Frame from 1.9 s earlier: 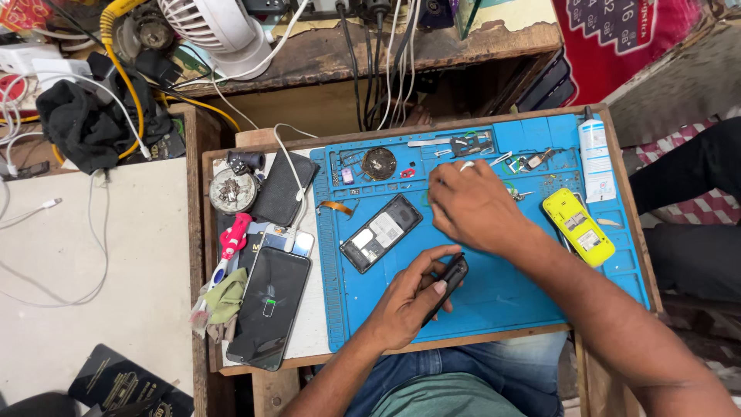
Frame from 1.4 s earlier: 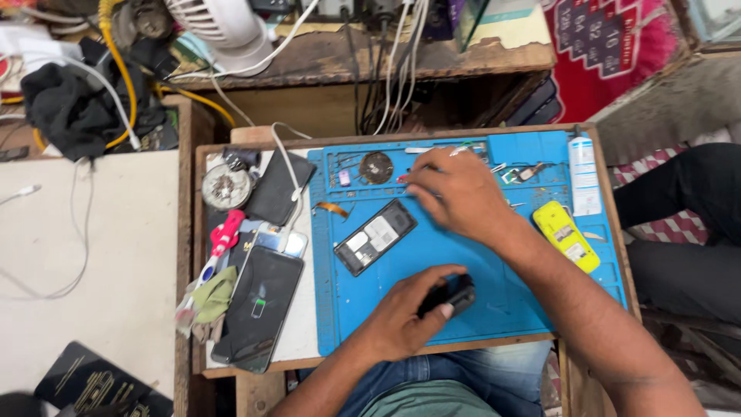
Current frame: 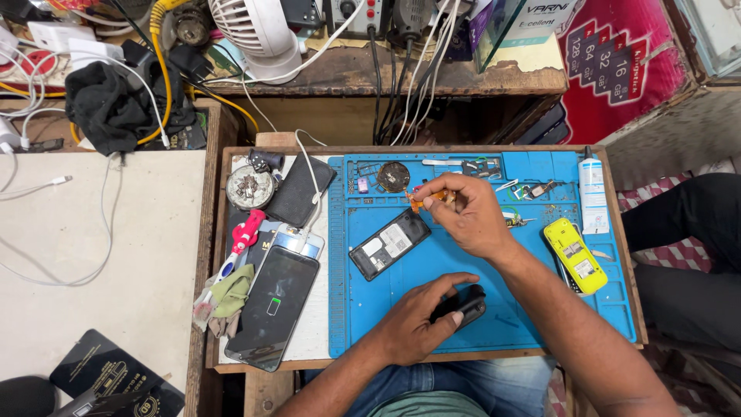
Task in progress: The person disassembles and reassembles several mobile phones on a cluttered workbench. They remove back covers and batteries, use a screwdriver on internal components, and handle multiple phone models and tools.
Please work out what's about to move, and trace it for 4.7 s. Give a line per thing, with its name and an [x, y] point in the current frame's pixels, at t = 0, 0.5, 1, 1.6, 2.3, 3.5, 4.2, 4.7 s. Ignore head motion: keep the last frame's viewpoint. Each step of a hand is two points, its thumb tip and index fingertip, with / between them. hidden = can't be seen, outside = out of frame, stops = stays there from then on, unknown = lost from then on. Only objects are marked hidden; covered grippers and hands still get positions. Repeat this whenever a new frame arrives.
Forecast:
orange flex ribbon cable: [426, 199] [438, 192] [458, 197] [465, 177] [306, 190] [285, 189] stops
rounded dark gray phone body: [465, 307] [465, 310] [463, 310] [464, 312] [476, 316] [470, 317] [411, 267] [420, 259]
black phone back cover: [455, 301] [455, 303] [453, 304] [456, 306] [467, 310] [462, 310] [399, 264] [380, 268]
left hand: [457, 319]/[473, 278] [456, 321]/[473, 280] [458, 322]/[473, 280] [458, 327]/[473, 284] [468, 333]/[483, 289] [468, 335]/[479, 291] [416, 268]/[387, 228] [393, 271]/[386, 234]
right hand: [426, 200]/[418, 199] [432, 198]/[422, 191] [455, 202]/[437, 194] [459, 172]/[463, 159] [318, 184]/[296, 171] [348, 191]/[325, 170] [416, 310]/[417, 248] [428, 299]/[435, 247]

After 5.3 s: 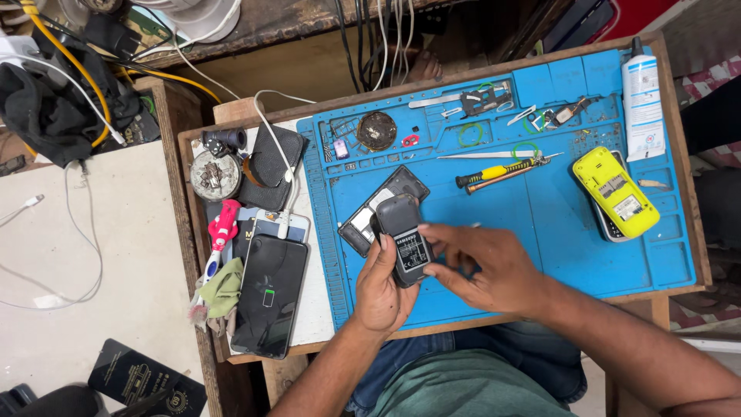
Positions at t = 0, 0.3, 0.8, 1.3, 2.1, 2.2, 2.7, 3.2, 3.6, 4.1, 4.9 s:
rounded dark gray phone body: [404, 237] [413, 242] [420, 237] [429, 246] [435, 247] [447, 252] [455, 259] [460, 266] [461, 261] [464, 253] [485, 240]
black phone back cover: hidden hidden hidden hidden hidden hidden [437, 257] [442, 262] [446, 256] [448, 248] [463, 242]
phone battery: [411, 250] [418, 251] [427, 241] [462, 232] [494, 178] [525, 165] [619, 48] [611, 73] [608, 57] outside outside
left hand: [382, 235]/[415, 219] [393, 238]/[423, 216] [403, 239]/[430, 212] [420, 245]/[447, 232] [423, 242]/[453, 233] [449, 258]/[464, 240] [453, 280]/[472, 253] [460, 284]/[475, 264] [459, 282]/[475, 248] [458, 276]/[475, 239] [482, 241]/[481, 214]
right hand: [431, 272]/[423, 226] [440, 271]/[432, 263] [446, 267]/[447, 262] [458, 241]/[458, 228] [515, 177]/[515, 166] [530, 168]/[534, 154] [632, 41]/[629, 20] [633, 64]/[628, 41] [623, 46]/[623, 24] outside outside

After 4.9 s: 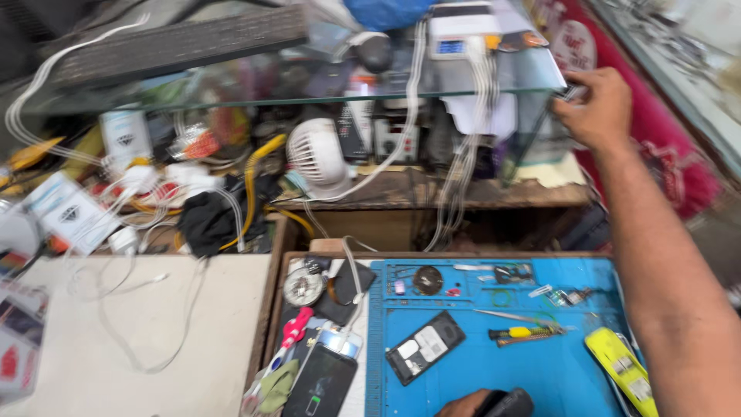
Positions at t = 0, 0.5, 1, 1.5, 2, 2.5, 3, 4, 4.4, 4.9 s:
rounded dark gray phone body: [513, 407] [482, 408] [476, 410] [506, 407] [505, 400] [514, 412] outside outside outside outside
black phone back cover: [491, 404] [457, 402] [448, 403] [486, 393] [480, 383] [483, 387] outside [399, 345] [387, 328] [445, 335]
phone battery: [572, 93] [578, 127] [587, 81] hidden hidden hidden hidden hidden hidden hidden
rectangular black phone with exposed back: [425, 346] [425, 346] [425, 346] [425, 346] [425, 346] [425, 346] [425, 346] [432, 333] [427, 326] [427, 326]
left hand: [510, 406]/[508, 378] [494, 416]/[490, 392] [491, 416]/[485, 390] outside/[509, 395] [499, 403]/[506, 383] [503, 415]/[506, 388] outside [405, 355]/[404, 330] [397, 310]/[401, 304] [455, 342]/[441, 304]
right hand: [543, 94]/[559, 61] [557, 123]/[577, 105] [573, 71]/[575, 60] [620, 190]/[619, 169] outside/[520, 366] outside/[525, 380] outside outside/[519, 413] outside/[513, 401] outside/[515, 398]

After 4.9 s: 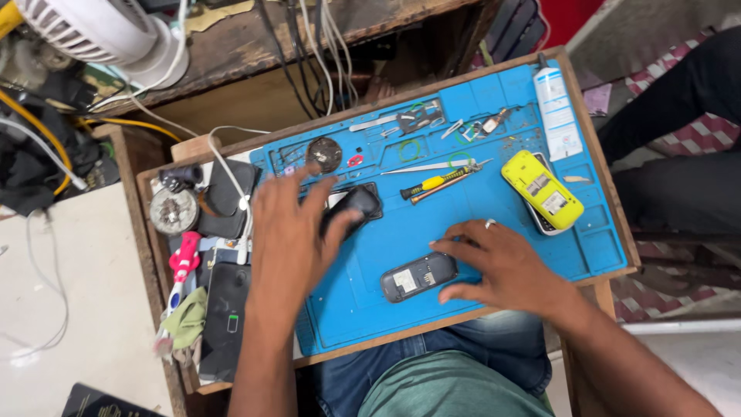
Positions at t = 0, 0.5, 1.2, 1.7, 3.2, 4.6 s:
rounded dark gray phone body: [419, 277] [425, 268] [412, 257] [409, 260] [401, 269] [378, 292]
yellow and black screwdriver: [434, 183] [431, 183] [438, 182] [451, 147] [441, 175] [446, 217]
thin copper-colored screwdriver: [440, 190] [440, 190] [440, 190] [422, 171] [428, 156] [428, 156]
silver tweezers: [430, 167] [430, 167] [430, 167] [430, 167] [427, 165] [446, 162]
left hand: [361, 218]/[336, 181] [419, 291]/[423, 266] [417, 282]/[416, 256] [419, 282]/[418, 255] [420, 284]/[418, 256] [393, 255]/[389, 250]
right hand: [442, 301]/[436, 247] [431, 173]/[432, 163] [450, 196]/[437, 174] [447, 159]/[456, 138] [463, 183]/[447, 158] [425, 234]/[419, 224]

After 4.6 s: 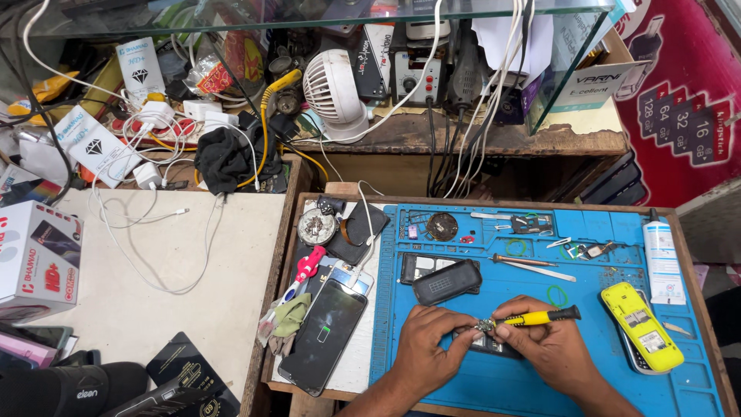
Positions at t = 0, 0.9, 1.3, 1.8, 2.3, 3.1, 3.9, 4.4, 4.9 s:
yellow and black screwdriver: [534, 317] [524, 325] [535, 311] [538, 305] [532, 300] [522, 327] [541, 322] [545, 319] [555, 306]
left hand: [478, 332]/[474, 326] [481, 345]/[477, 335] [477, 334]/[476, 321] [471, 326]/[470, 320] [473, 337]/[483, 328] [474, 386]/[477, 380] [483, 364]/[483, 358] [475, 339]/[473, 337] [468, 332]/[469, 335]
right hand: [501, 330]/[497, 318] [497, 338]/[500, 319] [507, 322]/[509, 311] [511, 313]/[512, 303] [516, 313]/[513, 305] [509, 351]/[506, 339] [517, 339]/[524, 325] [520, 331]/[523, 317] [533, 316]/[536, 296]

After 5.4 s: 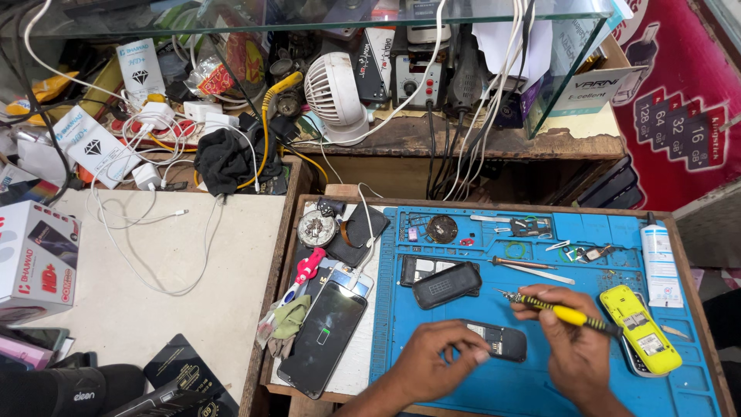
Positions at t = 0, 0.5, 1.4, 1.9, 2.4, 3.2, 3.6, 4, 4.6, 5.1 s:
yellow and black screwdriver: [567, 314] [547, 370] [575, 310] [591, 347] [538, 329] [517, 325] [512, 327] [518, 320] [522, 322] [529, 316]
left hand: [481, 357]/[483, 354] [501, 408]/[511, 375] [486, 375]/[495, 350] [474, 368]/[484, 333] [472, 372]/[477, 343] [474, 372]/[478, 341] [476, 370]/[480, 344] [493, 351]/[482, 339] [489, 349]/[489, 331] [447, 383]/[436, 391]
right hand: [545, 315]/[543, 296] [521, 360]/[528, 341] [548, 311]/[577, 280] [563, 348]/[600, 328] [518, 340]/[570, 319] [506, 335]/[526, 315] [507, 337]/[520, 317] [512, 333]/[530, 313] [518, 328]/[543, 311] [519, 322]/[548, 303]

